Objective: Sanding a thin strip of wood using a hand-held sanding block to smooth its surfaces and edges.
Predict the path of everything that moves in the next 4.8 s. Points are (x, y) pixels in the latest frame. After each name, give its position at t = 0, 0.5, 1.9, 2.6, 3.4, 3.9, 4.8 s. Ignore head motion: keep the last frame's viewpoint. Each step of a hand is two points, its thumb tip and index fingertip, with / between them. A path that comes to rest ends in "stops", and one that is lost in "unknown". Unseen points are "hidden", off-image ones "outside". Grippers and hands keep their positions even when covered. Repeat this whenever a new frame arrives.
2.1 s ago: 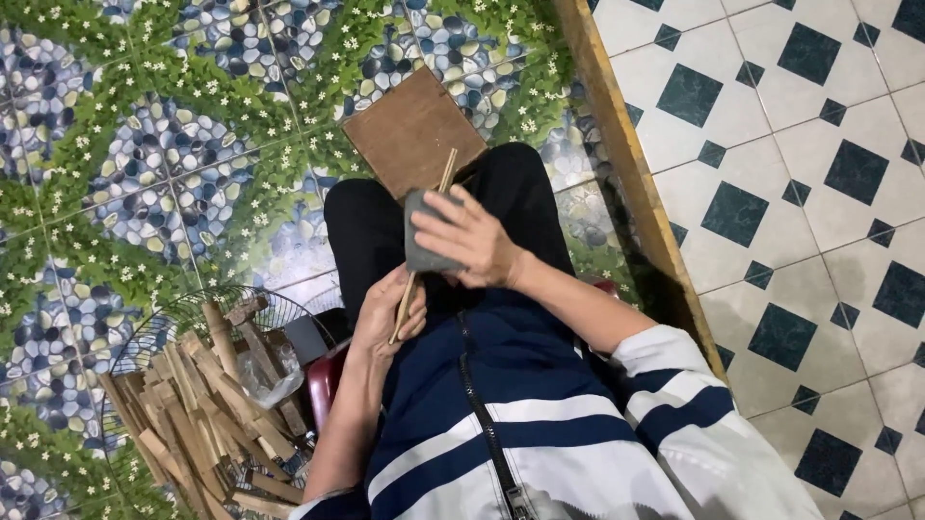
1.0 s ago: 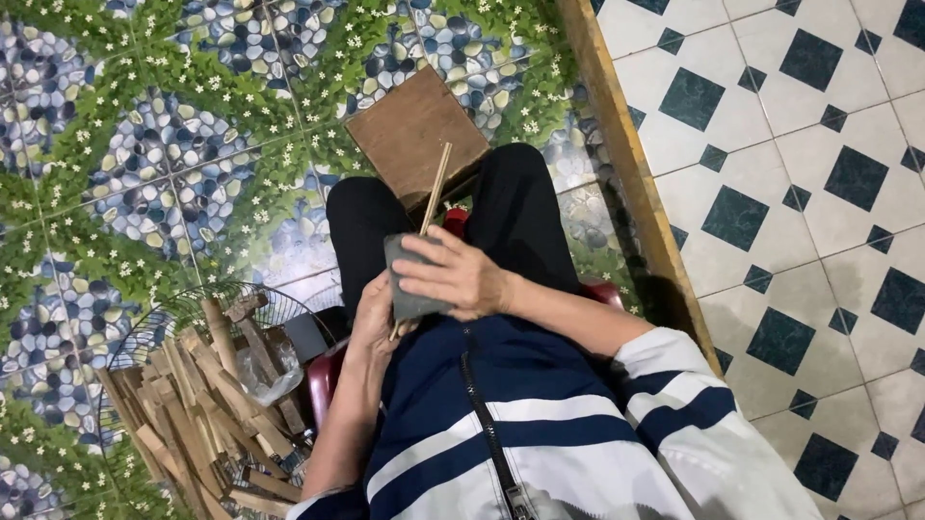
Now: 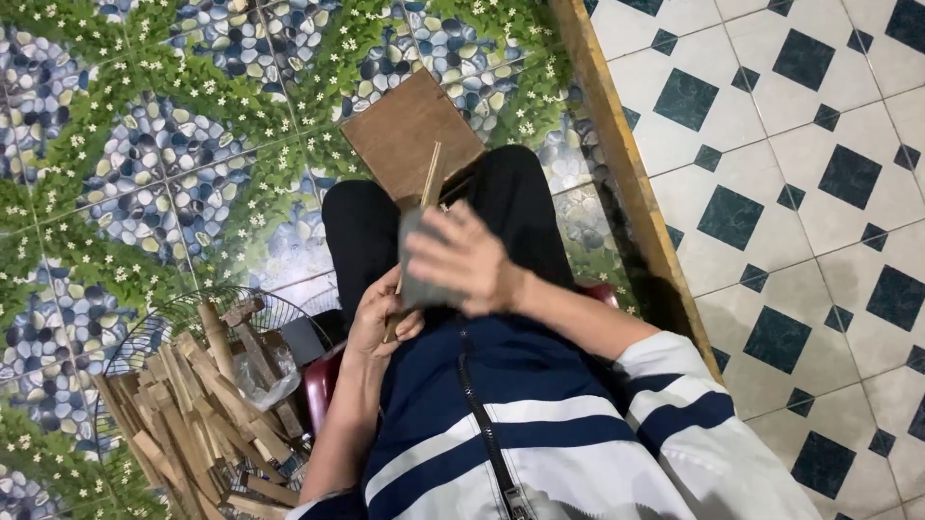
gray sanding block: (429, 257) (424, 253) (440, 216) (439, 239) (463, 178) (433, 249) (463, 176)
right hand: (457, 306)/(408, 262) (445, 296)/(404, 260) (449, 262)/(420, 222) (468, 283)/(429, 232) (457, 218)/(444, 181) (466, 303)/(419, 248) (463, 207)/(453, 176)

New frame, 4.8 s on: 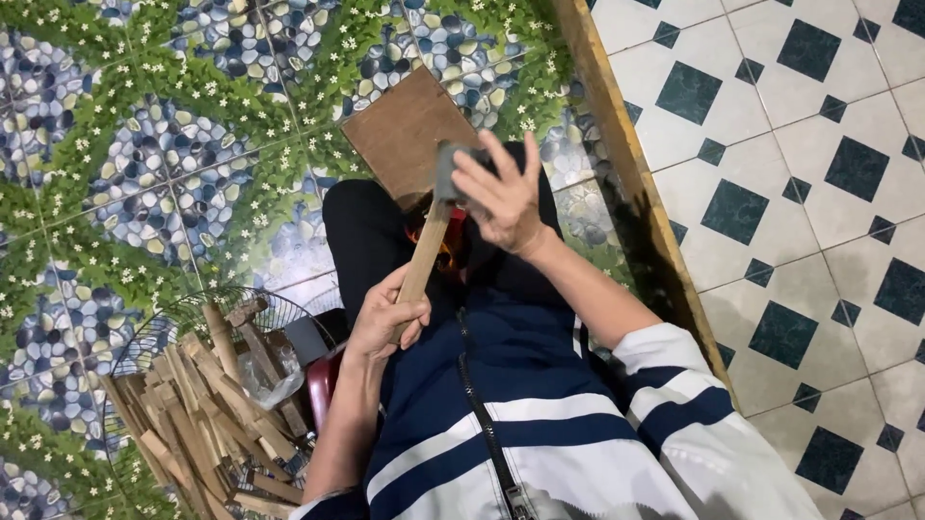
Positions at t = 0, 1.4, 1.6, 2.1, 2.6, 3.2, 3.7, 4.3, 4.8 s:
thin wooden strip: (429, 244) (428, 242) (416, 237) (418, 240) (428, 244) (408, 240) (426, 244) (407, 237) (416, 244)
gray sanding block: (461, 173) (500, 127) (436, 227) (433, 223) (508, 142) (424, 241) (469, 160) (416, 262) (437, 216)
left hand: (427, 306)/(425, 257) (418, 293)/(427, 260) (395, 273)/(419, 252) (401, 275)/(423, 255) (408, 279)/(428, 255) (396, 272)/(411, 243) (408, 278)/(422, 250) (390, 275)/(407, 249) (402, 275)/(416, 247)
right hand: (462, 204)/(451, 173) (488, 163)/(487, 138) (450, 261)/(420, 243) (442, 260)/(409, 238) (499, 161)/(493, 133) (443, 275)/(404, 256) (467, 193)/(448, 172) (441, 298)/(397, 279) (448, 254)/(416, 230)

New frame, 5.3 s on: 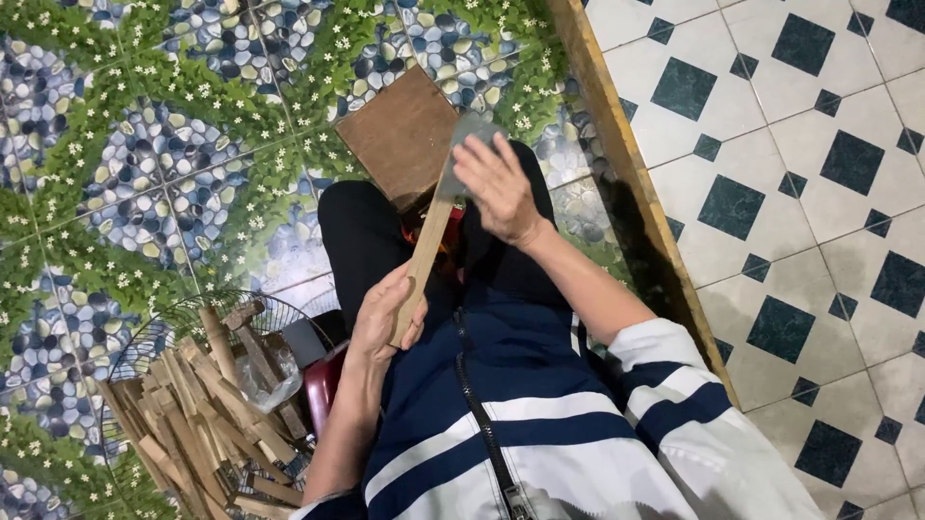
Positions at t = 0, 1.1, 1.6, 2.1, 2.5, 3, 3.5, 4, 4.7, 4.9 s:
thin wooden strip: (428, 246) (418, 245) (431, 249) (419, 243) (423, 249) (429, 249) (421, 246) (427, 249) (409, 247) (417, 255)
gray sanding block: (470, 156) (429, 224) (485, 149) (413, 258) (432, 215) (506, 139) (409, 260) (450, 182) (411, 243) (436, 200)
left hand: (408, 281)/(423, 253) (395, 273)/(416, 251) (406, 279)/(422, 255) (412, 290)/(418, 267) (422, 296)/(420, 255) (422, 301)/(421, 254) (416, 292)/(417, 265) (423, 299)/(422, 255) (411, 297)/(413, 256) (416, 298)/(414, 255)
right hand: (469, 185)/(453, 162) (439, 262)/(409, 238) (483, 167)/(471, 146) (433, 296)/(393, 275) (440, 250)/(413, 228) (498, 158)/(493, 131) (429, 292)/(394, 276) (449, 209)/(432, 191) (432, 276)/(397, 259) (442, 231)/(417, 213)

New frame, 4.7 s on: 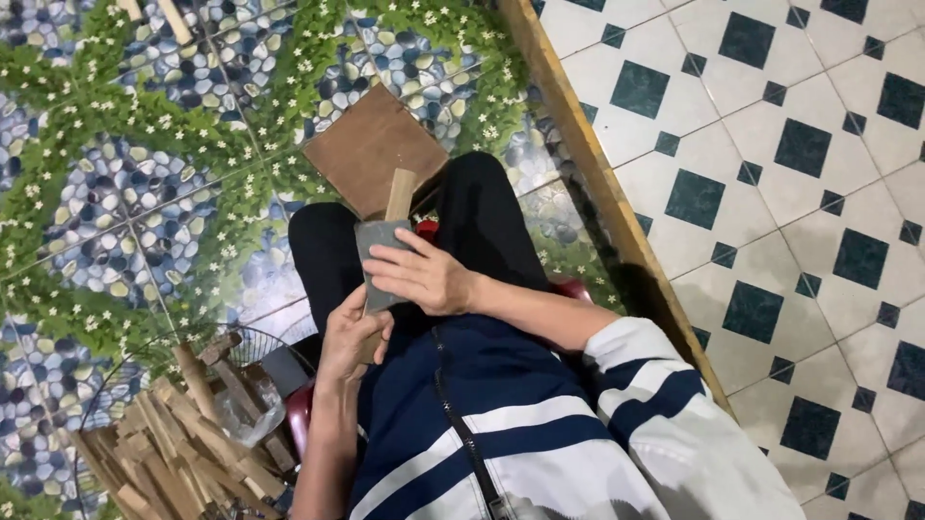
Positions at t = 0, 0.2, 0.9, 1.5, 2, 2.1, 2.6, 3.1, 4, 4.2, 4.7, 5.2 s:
gray sanding block: (383, 263) (405, 219) (399, 253) (414, 209) (462, 160) (438, 193) (390, 247) (438, 173) (401, 237) (421, 203) (427, 207) (402, 232)
right hand: (406, 294)/(369, 280) (414, 249)/(387, 232) (435, 264)/(392, 252) (422, 237)/(399, 221) (456, 181)/(450, 159) (445, 226)/(422, 199) (413, 280)/(380, 261) (442, 201)/(420, 183) (416, 268)/(389, 251) (426, 233)/(406, 214) (442, 251)/(417, 233) (419, 266)/(388, 251)

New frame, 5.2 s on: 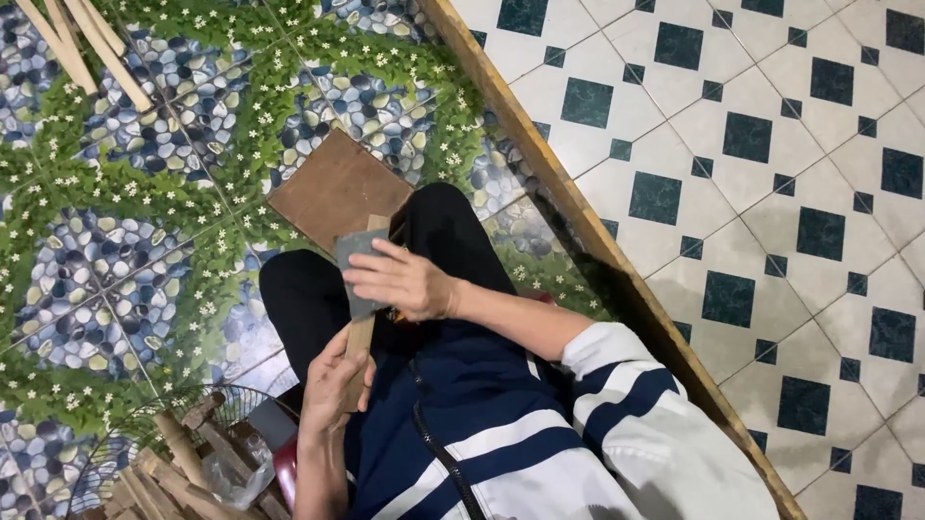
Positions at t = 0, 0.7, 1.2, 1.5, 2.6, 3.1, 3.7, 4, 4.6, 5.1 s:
thin wooden strip: (363, 315) (361, 312) (362, 314) (370, 317) (360, 316) (345, 311) (357, 314) (355, 328) (284, 327) (331, 292)
gray sanding block: (364, 270) (402, 211) (359, 288) (384, 237) (376, 253) (393, 232) (378, 251) (383, 253) (367, 331) (370, 305)
left hand: (365, 351)/(367, 316) (361, 352)/(358, 313) (366, 355)/(363, 316) (371, 358)/(364, 317) (365, 357)/(357, 315) (353, 355)/(351, 315) (361, 359)/(360, 317) (351, 371)/(359, 327) (361, 336)/(347, 311) (346, 346)/(358, 340)
right hand: (385, 301)/(353, 290) (415, 232)/(393, 217) (383, 317)/(350, 303) (390, 265)/(370, 254) (375, 277)/(358, 269) (408, 263)/(385, 237) (379, 282)/(360, 268) (376, 278)/(362, 265) (364, 331)/(354, 325) (381, 347)/(346, 329)

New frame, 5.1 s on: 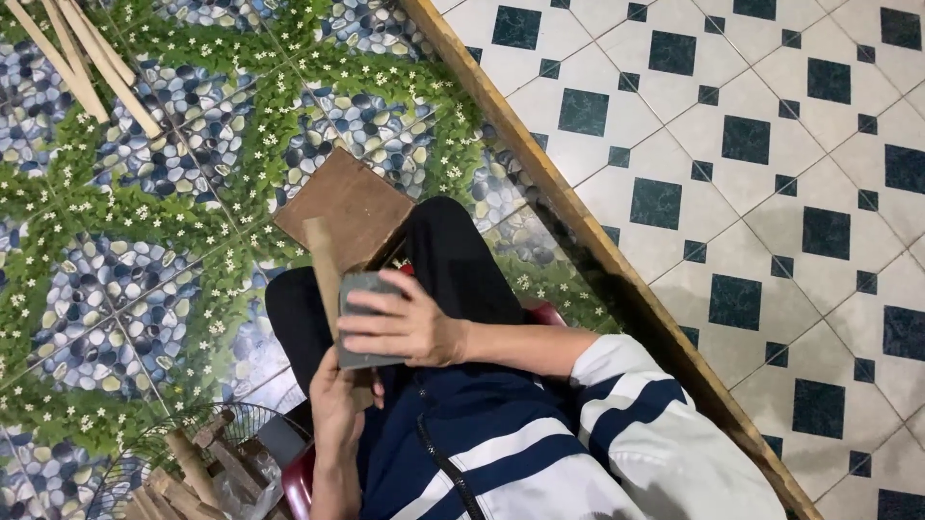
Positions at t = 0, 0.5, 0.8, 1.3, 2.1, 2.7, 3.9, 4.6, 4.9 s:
thin wooden strip: (334, 306) (359, 320) (368, 324) (370, 319) (379, 323) (362, 320) (361, 314) (377, 321) (368, 313)
gray sanding block: (370, 318) (363, 324) (376, 269) (410, 227) (386, 245) (369, 328) (370, 327) (389, 238) (418, 218)
left hand: (349, 359)/(361, 353) (371, 368)/(372, 355) (379, 367)/(385, 337) (377, 365)/(384, 342) (386, 376)/(385, 336) (370, 377)/(370, 348) (373, 371)/(370, 337) (385, 368)/(384, 329) (358, 354)/(374, 328)
right hand: (382, 359)/(348, 342) (380, 345)/(343, 341) (383, 285)/(357, 286) (429, 241)/(402, 220) (392, 265)/(373, 260) (375, 356)/(349, 350) (389, 367)/(347, 351) (398, 268)/(377, 249) (420, 239)/(402, 214)

